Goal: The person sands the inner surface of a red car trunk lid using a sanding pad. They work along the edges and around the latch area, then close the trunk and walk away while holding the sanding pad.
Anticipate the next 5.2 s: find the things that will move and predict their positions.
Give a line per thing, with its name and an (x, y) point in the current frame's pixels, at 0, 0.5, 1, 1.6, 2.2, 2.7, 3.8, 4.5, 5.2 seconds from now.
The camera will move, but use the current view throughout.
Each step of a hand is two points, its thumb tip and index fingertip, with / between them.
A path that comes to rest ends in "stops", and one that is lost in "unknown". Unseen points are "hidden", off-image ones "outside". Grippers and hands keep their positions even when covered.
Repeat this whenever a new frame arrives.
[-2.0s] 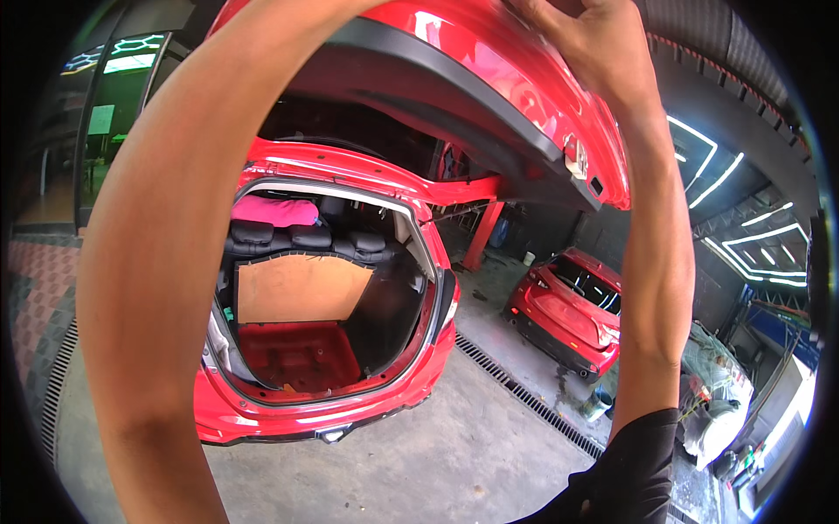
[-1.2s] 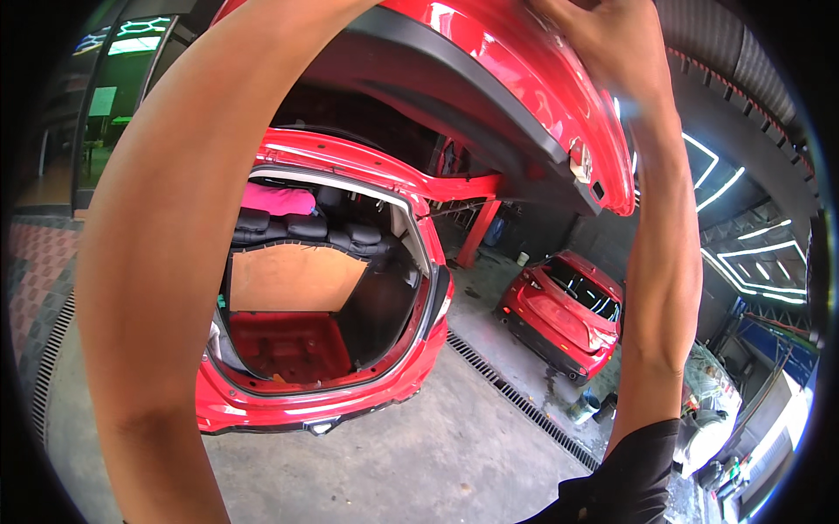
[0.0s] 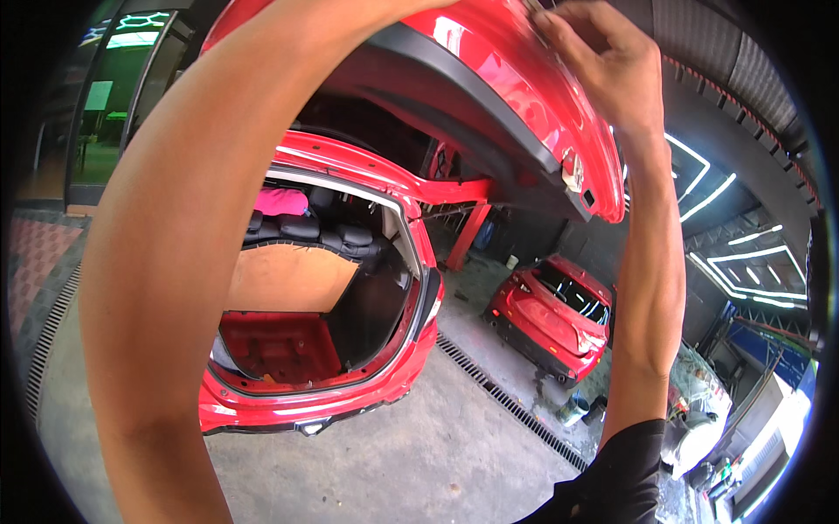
reddish-brown sanding disc: (547, 17) (562, 23) (560, 28) (551, 19) (561, 199) (588, 153) (426, 234) (497, 440) (510, 481)
left hand: outside outside outside outside (537, 50)/(500, 13) outside outside (555, 151)/(584, 135) (587, 272)/(590, 251)
right hand: (540, 20)/(555, 22) (542, 12)/(554, 20) (541, 22)/(556, 23) (526, 4)/(548, 9) (546, 192)/(564, 199) (570, 141)/(593, 160) (406, 253)/(437, 256) outside (521, 467)/(514, 474)

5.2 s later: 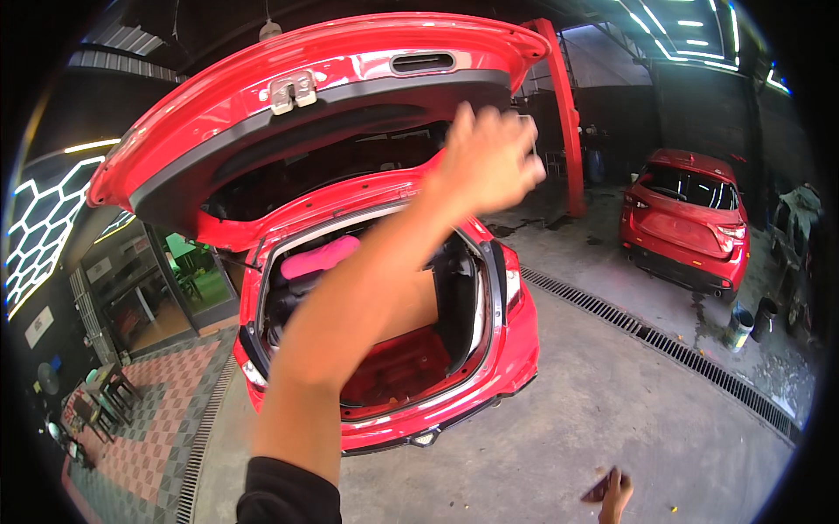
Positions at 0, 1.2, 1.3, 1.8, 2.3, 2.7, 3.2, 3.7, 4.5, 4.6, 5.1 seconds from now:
reddish-brown sanding disc: (602, 487) (211, 188) (211, 143) (283, 25) (282, 29) (282, 31) (277, 32) (285, 23) (317, 14) (321, 12) (340, 3)
left hand: (538, 168)/(525, 134) (217, 191)/(215, 171) (220, 139)/(229, 124) (296, 33)/(289, 19) (302, 30)/(302, 24) (302, 30)/(301, 24) (298, 33)/(295, 25) (306, 26)/(307, 23) (339, 25)/(333, 11) (381, 13)/(374, 7) (359, 17)/(350, 7)
right hand: (618, 468)/(611, 476) (387, 73)/(398, 67) (392, 73)/(402, 67) (390, 76)/(400, 66) (391, 77)/(403, 71) (390, 80)/(402, 71) (369, 104)/(399, 69) (367, 109)/(400, 69) (365, 99)/(399, 67) stops

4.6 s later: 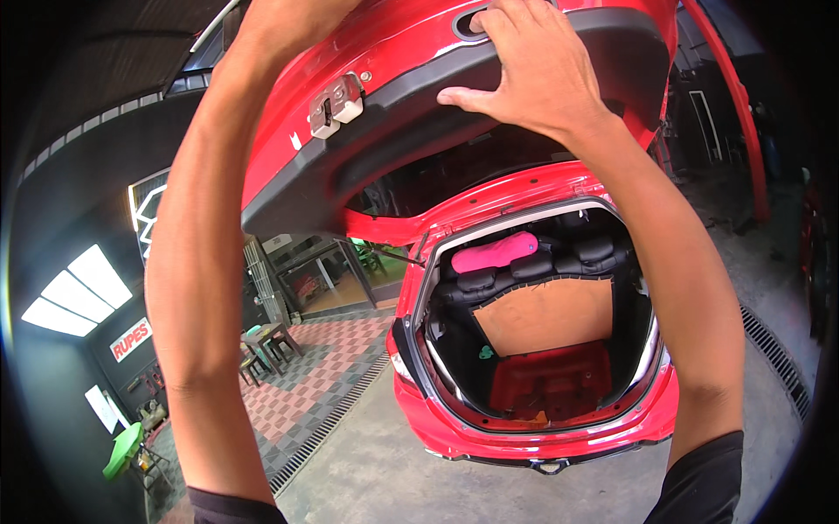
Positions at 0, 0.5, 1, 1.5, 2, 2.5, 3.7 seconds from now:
reddish-brown sanding disc: (307, 5) outside (267, 45) (292, 30) (310, 16) (313, 16) outside
left hand: outside outside (291, 42)/(287, 31) (309, 29)/(302, 15) (327, 15)/(322, 2) (326, 16)/(324, 3) (620, 106)/(583, 16)
right hand: (459, 89)/(479, 29) (457, 91)/(479, 23) (466, 77)/(474, 22) (467, 82)/(478, 24) (465, 82)/(476, 23) (466, 81)/(478, 26) (588, 8)/(568, 5)

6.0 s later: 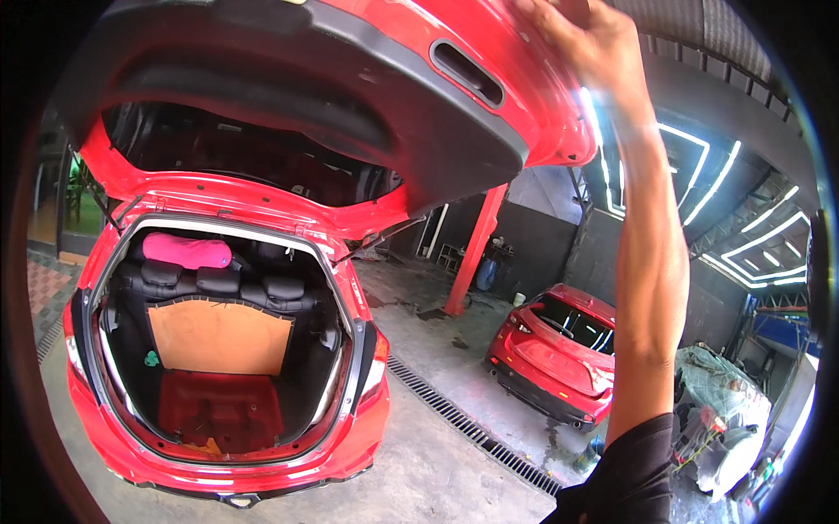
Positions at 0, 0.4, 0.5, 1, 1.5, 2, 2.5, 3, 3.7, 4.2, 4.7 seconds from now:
reddish-brown sanding disc: (564, 9) outside outside outside outside outside outside (561, 31) outside (586, 104) (92, 73)
right hand: outside outside outside outside outside outside outside (545, 33)/(546, 30) outside (562, 122)/(575, 98) (223, 207)/(286, 96)

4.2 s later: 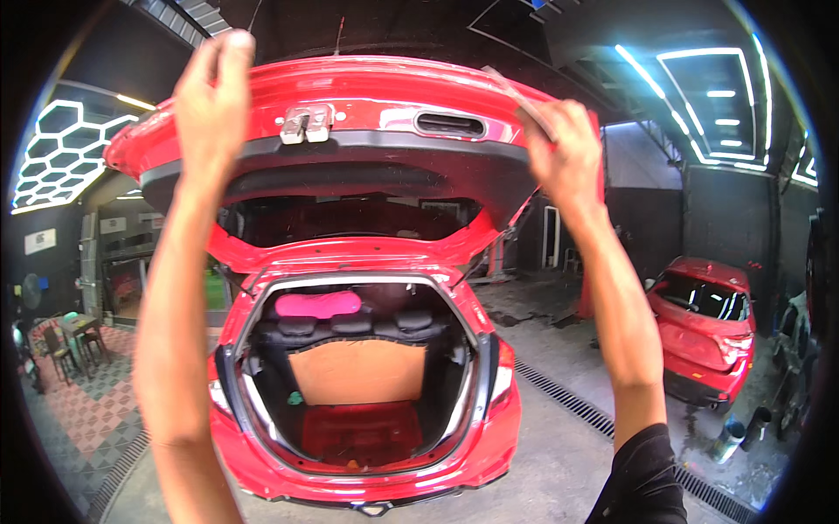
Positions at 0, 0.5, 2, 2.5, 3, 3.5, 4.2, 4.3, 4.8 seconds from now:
reddish-brown sanding disc: (520, 102) (220, 206) (352, 60) (386, 55) (234, 62) (252, 79) (309, 62) (336, 59) (340, 60)
left hand: (252, 45)/(248, 43) (228, 201)/(234, 184) (358, 59)/(366, 50) (382, 57)/(385, 46) (234, 72)/(244, 52) (266, 95)/(270, 50) (308, 65)/(330, 58) (322, 60)/(348, 58) (333, 61)/(357, 59)
right hand: (514, 125)/(507, 105) (327, 255)/(338, 193) (400, 138)/(431, 131) (403, 139)/(432, 132) (400, 137)/(430, 130) stops

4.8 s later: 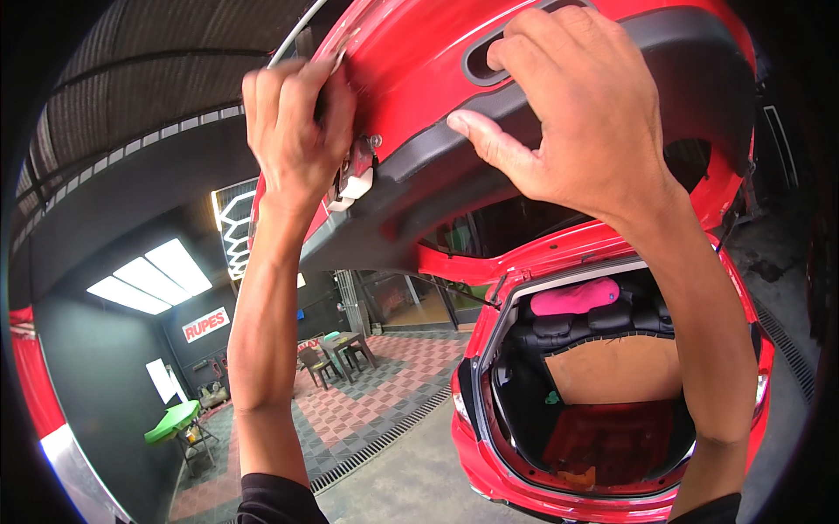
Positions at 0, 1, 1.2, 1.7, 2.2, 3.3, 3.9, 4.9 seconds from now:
reddish-brown sanding disc: (330, 76) (311, 97) (334, 53) (323, 71) (304, 94) outside (217, 241) hidden
left hand: (334, 80)/(336, 61) (324, 78)/(321, 66) (337, 64)/(336, 47) (335, 65)/(338, 50) (328, 76)/(328, 62) outside (225, 240)/(221, 235) outside
right hand: (473, 120)/(509, 71) (475, 111)/(517, 66) (476, 109)/(519, 67) (464, 122)/(517, 73) (464, 120)/(516, 75) (462, 129)/(491, 60) (464, 123)/(489, 53) (339, 71)/(311, 16)

